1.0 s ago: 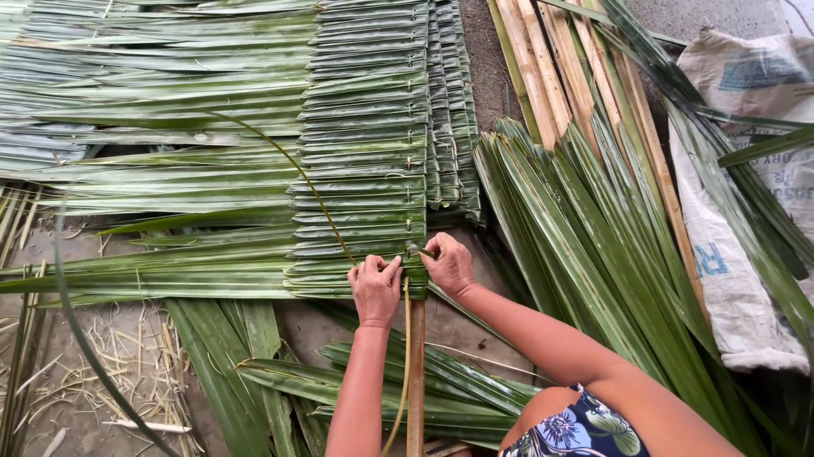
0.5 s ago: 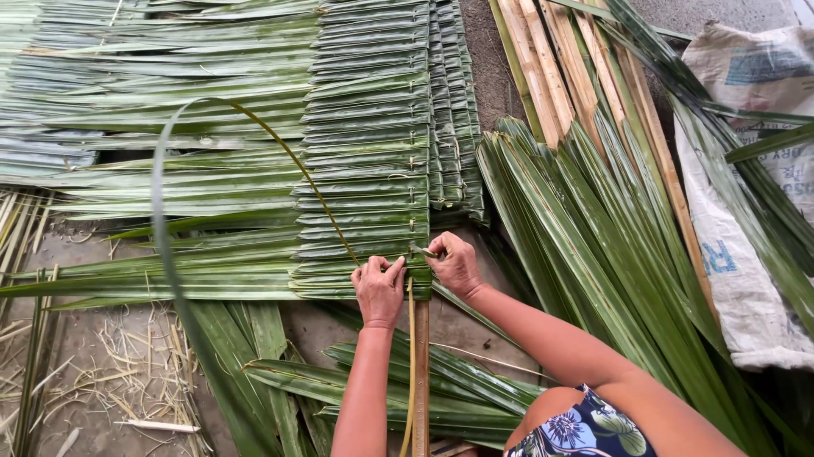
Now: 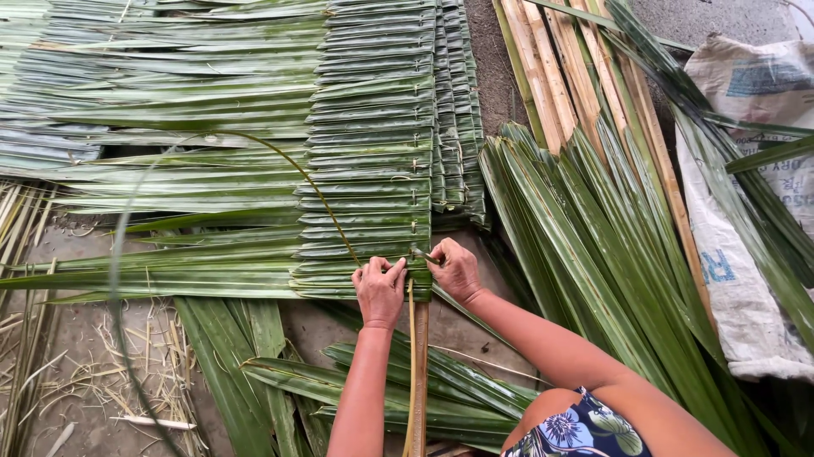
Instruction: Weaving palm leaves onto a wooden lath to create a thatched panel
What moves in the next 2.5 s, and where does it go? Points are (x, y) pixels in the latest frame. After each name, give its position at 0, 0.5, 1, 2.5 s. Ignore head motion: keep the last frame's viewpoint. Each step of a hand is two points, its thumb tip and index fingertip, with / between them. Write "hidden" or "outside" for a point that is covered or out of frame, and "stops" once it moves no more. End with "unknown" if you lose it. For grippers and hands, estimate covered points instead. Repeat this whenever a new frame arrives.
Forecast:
long thin green stitching strip: (275, 149) (273, 127) (277, 157) (412, 169)
left hand: (406, 269)/(406, 261) (405, 268)/(404, 260) (403, 265)/(402, 251) (410, 302)/(405, 252)
right hand: (426, 258)/(434, 261) (417, 253)/(427, 254) (406, 256)/(421, 254) (385, 325)/(411, 348)

